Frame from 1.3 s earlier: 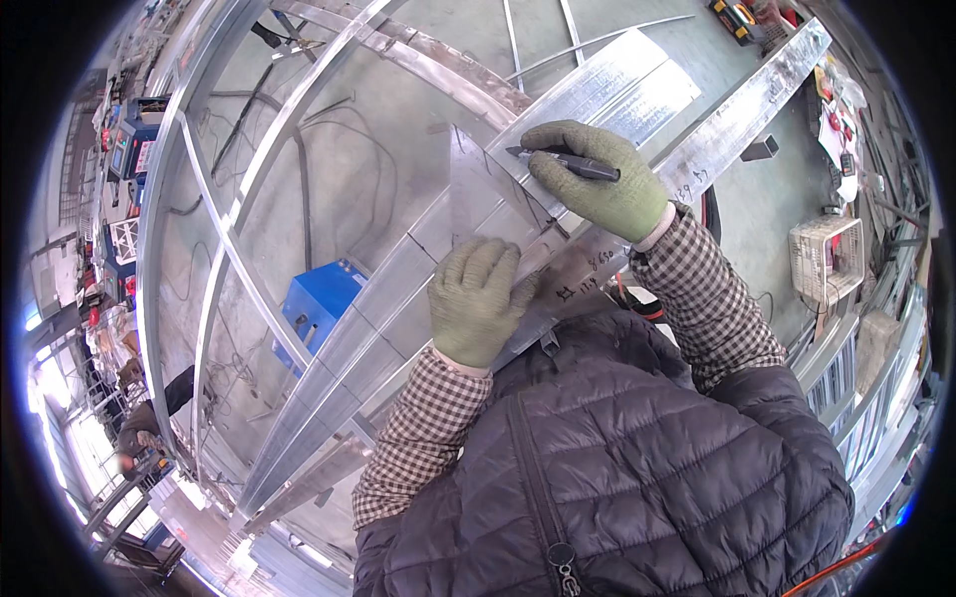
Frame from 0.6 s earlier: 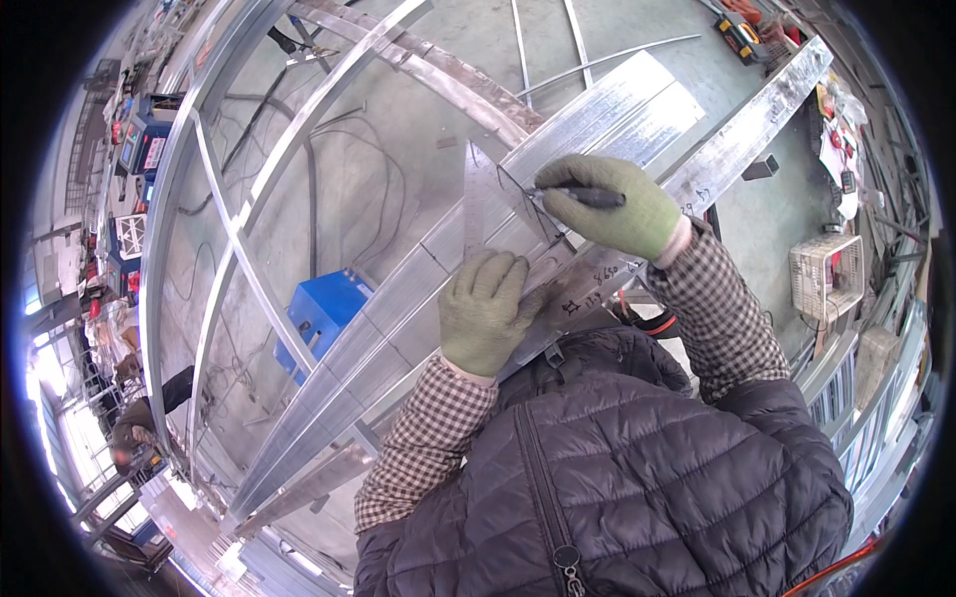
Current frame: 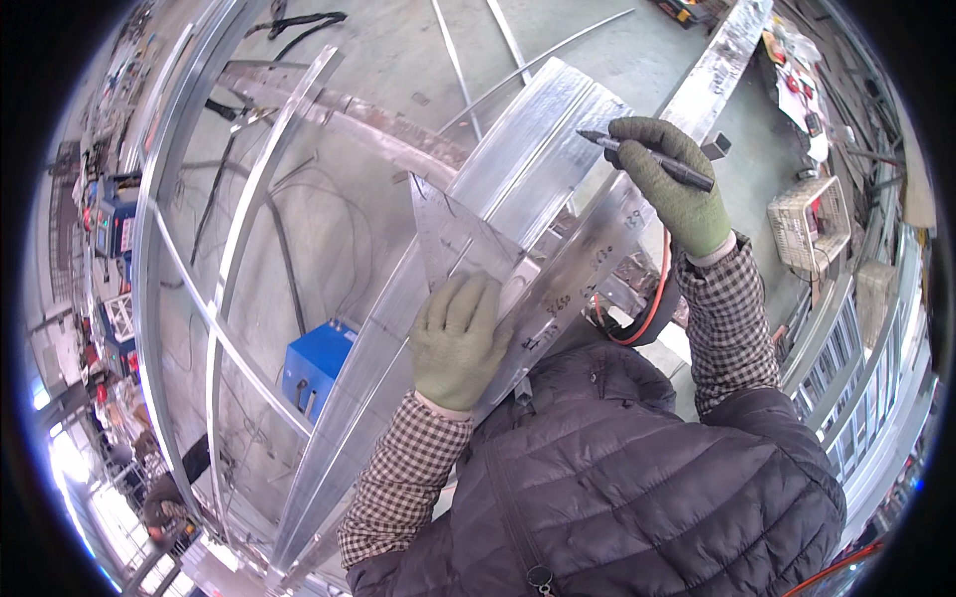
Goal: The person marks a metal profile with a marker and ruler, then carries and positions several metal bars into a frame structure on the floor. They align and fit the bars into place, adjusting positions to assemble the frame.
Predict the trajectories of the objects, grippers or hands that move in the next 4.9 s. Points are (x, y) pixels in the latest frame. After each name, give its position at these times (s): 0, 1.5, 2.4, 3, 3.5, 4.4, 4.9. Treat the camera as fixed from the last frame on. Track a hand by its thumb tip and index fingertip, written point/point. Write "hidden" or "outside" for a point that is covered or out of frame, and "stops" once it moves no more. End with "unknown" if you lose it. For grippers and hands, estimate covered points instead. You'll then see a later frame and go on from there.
black marker pen: (651, 160) (547, 128) (689, 120) (671, 110) (610, 73) (700, 116) (637, 104)
metal triangle ruler: (460, 246) (505, 194) (556, 129) (559, 125) (554, 125) (554, 126) (515, 181)
left hand: (507, 317)/(496, 284) (547, 270)/(541, 233) (594, 204)/(586, 167) (601, 200)/(591, 166) (601, 198)/(593, 167) (602, 201)/(589, 171) (556, 257)/(548, 226)
right hand: (623, 150)/(612, 130) (517, 136)/(509, 127) (670, 107)/(657, 92) (647, 98)/(634, 85) (577, 65)/(568, 65) (667, 106)/(656, 94) (606, 92)/(599, 84)

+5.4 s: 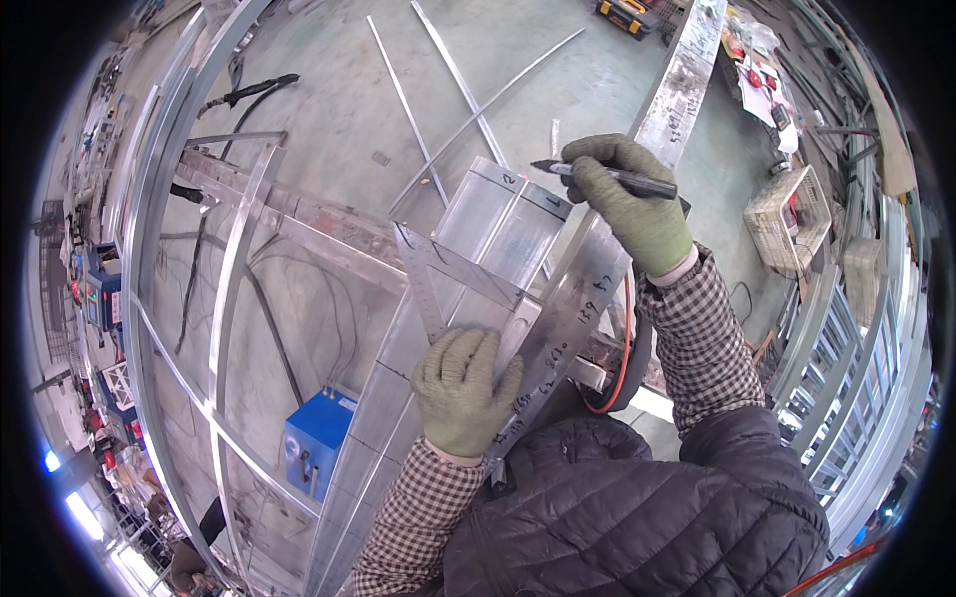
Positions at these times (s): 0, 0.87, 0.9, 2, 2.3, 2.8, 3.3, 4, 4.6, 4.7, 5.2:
black marker pen: (609, 178) (632, 199) (638, 198) (457, 518) (463, 538) (491, 531) (612, 517) (771, 390) (842, 282) (846, 257) (839, 177)
metal triangle ruler: (459, 294) (411, 404) (406, 410) (470, 534) (488, 536) (492, 532) (564, 533) (722, 428) (815, 296) (823, 258) (832, 155)
left hand: (513, 360)/(495, 336) (433, 458)/(411, 444) (424, 468)/(402, 454) (466, 559)/(471, 540) (488, 562)/(496, 543) (478, 556)/(498, 534) (555, 554)/(553, 532) (725, 452)/(714, 437) (828, 302)/(818, 292) (834, 276)/(825, 269) (842, 175)/(835, 175)
right hand: (574, 166)/(565, 159) (588, 188)/(584, 178) (608, 185)/(601, 174) (454, 525)/(438, 524) (463, 544)/(450, 544) (489, 538)/(471, 537) (598, 521)/(586, 517) (761, 402)/(773, 376) (833, 292)/(842, 279) (837, 269)/(842, 256) (835, 178)/(832, 169)

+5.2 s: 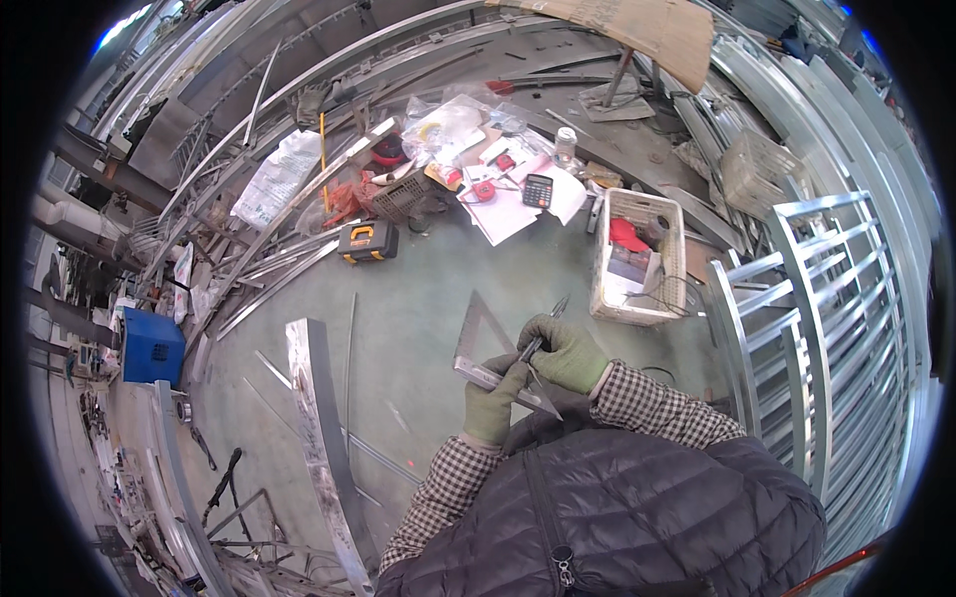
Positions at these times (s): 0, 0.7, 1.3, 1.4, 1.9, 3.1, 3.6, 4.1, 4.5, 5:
black marker pen: (541, 334) (483, 157) (447, 127) (448, 133) (450, 157) (524, 166) hidden hidden hidden hidden
metal triangle ruler: (490, 355) (413, 219) (402, 157) (403, 158) (421, 165) hidden hidden hidden hidden hidden
left hand: (519, 365)/(524, 358) (440, 216)/(439, 213) (426, 161)/(431, 160) (425, 164)/(431, 164) (432, 176)/(430, 165) (472, 242)/(467, 252) (495, 271)/(498, 285) (498, 358)/(499, 367) (561, 395)/(570, 397) (614, 387)/(618, 383)
right hand: (530, 354)/(521, 343) (470, 151)/(455, 159) (443, 116)/(431, 137) (443, 122)/(432, 144) (445, 155)/(442, 165) (517, 170)/(526, 174) (482, 187)/(485, 182) (470, 241)/(473, 243) (438, 303)/(442, 307) (449, 405)/(451, 403)

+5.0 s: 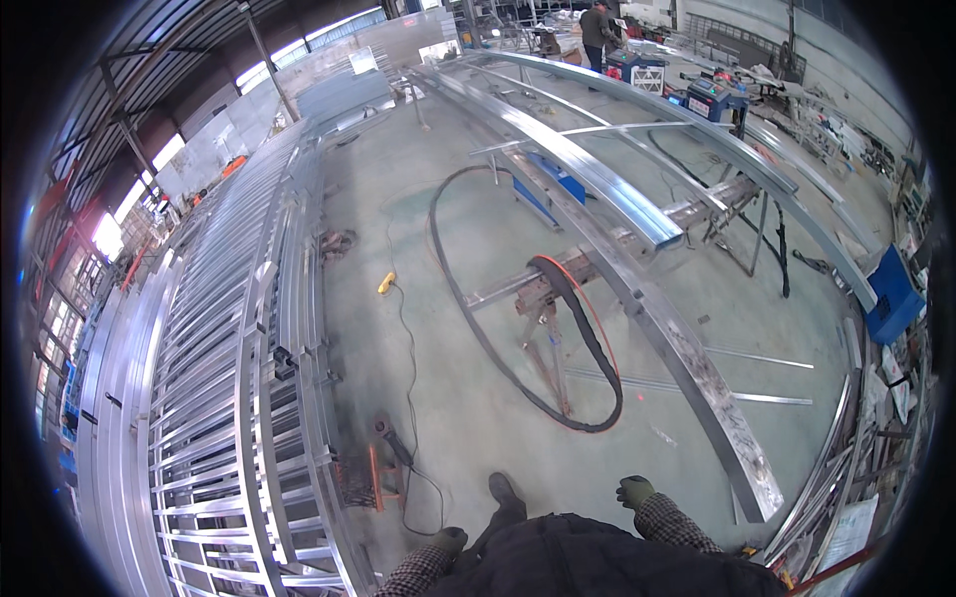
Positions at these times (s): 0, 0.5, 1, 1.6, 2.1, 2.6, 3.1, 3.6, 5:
narrow metal crossbar: (583, 131) (583, 131) (583, 131) (583, 131) (583, 131) (583, 131) (583, 131) (583, 131) (589, 155)
welding torch with black hose: (556, 278) (556, 278) (540, 303) (548, 315) (518, 302) (480, 298) (490, 327) (488, 330) (533, 219)
left hand: (466, 534)/(462, 534) (409, 467)/(410, 472) (393, 430)/(396, 437) (377, 387)/(381, 395) (371, 320)/(373, 325) (381, 294)/(382, 300) (396, 278)/(395, 285) (404, 265)/(403, 272) (479, 178)/(480, 192)
right hand: (620, 482)/(619, 484) (555, 372)/(557, 375) (527, 268)/(537, 256) (542, 299)/(552, 298) (511, 298)/(519, 295) (481, 309)/(490, 308) (490, 342)/(496, 344) (495, 352)/(503, 356) (542, 176)/(549, 181)

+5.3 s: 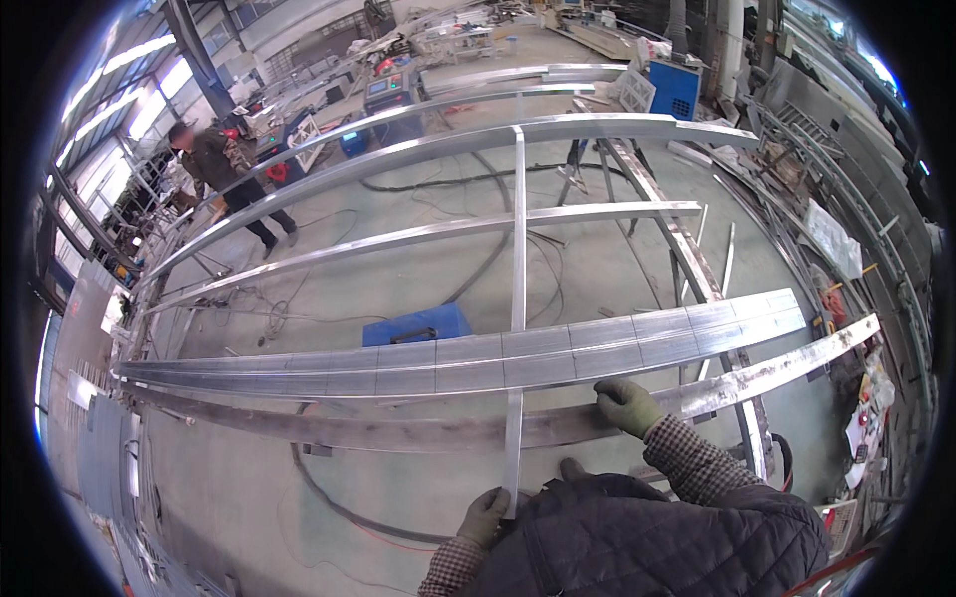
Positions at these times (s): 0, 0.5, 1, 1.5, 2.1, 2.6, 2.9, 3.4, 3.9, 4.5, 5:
long marked metal tube: (411, 381) (411, 381) (373, 384) (435, 391) (404, 403) (390, 404) (414, 401) (399, 405) (405, 407) (435, 418) (432, 431)
long marked metal tube: (409, 355) (409, 355) (409, 355) (409, 355) (409, 355) (409, 355) (407, 354) (411, 360) (402, 235) (227, 253) (227, 253)
narrow metal crossbar: (518, 291) (525, 311) (520, 305) (515, 317) (529, 314) (529, 302) stops
left hand: (504, 490)/(509, 491) (513, 491)/(516, 491) (521, 500)/(510, 506) (517, 505)/(501, 513) (502, 516)/(501, 506) (407, 444)/(405, 430) (381, 380)/(373, 350) (391, 384)/(389, 338) (391, 251)/(382, 229) (391, 427)/(399, 389) (391, 439)/(402, 398)
right hand: (602, 398)/(600, 388) (633, 367)/(622, 376) (656, 347)/(636, 347) (654, 363)/(636, 365) (668, 370)/(643, 373) (665, 376)/(648, 382) (664, 386)/(646, 397) (665, 396)/(654, 404) (669, 401)/(661, 406) (661, 398)/(654, 404) (503, 503)/(535, 497)

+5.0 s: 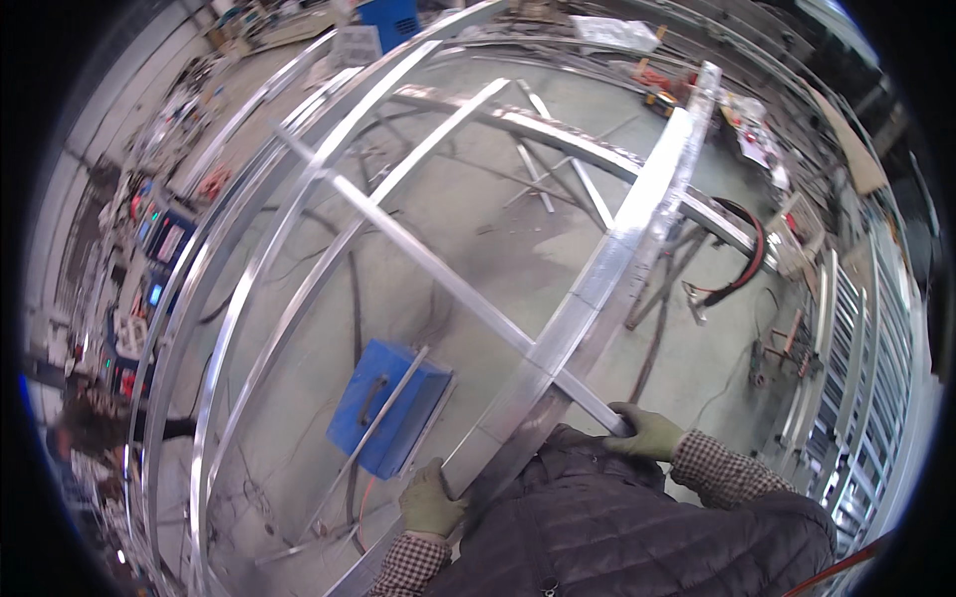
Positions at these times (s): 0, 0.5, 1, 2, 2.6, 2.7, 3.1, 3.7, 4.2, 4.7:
long marked metal tube: (475, 452) (465, 461) (490, 457) (397, 554) (384, 555) (368, 572) (373, 566) (399, 574) (516, 446) (514, 448)
narrow metal crossbar: (445, 276) (432, 262) (479, 241) (340, 181) (340, 181) (340, 181) (340, 181) (340, 181) (478, 211) (539, 255)
left hand: (470, 497)/(437, 460) (472, 491)/(442, 461) (482, 506)/(451, 475) (489, 489)/(471, 453) (459, 503)/(429, 486) (428, 541)/(397, 523) (386, 580)/(366, 571) (409, 590)/(389, 579) (516, 488)/(499, 448) (504, 491)/(490, 450)
right hand: (606, 440)/(614, 409) (607, 430)/(612, 402) (647, 366)/(652, 345) (679, 302)/(683, 288) (536, 406)/(497, 386) (526, 417)/(489, 399) (526, 421)/(502, 402) (548, 433)/(522, 416) (655, 323)/(666, 296) (751, 431)/(757, 405)

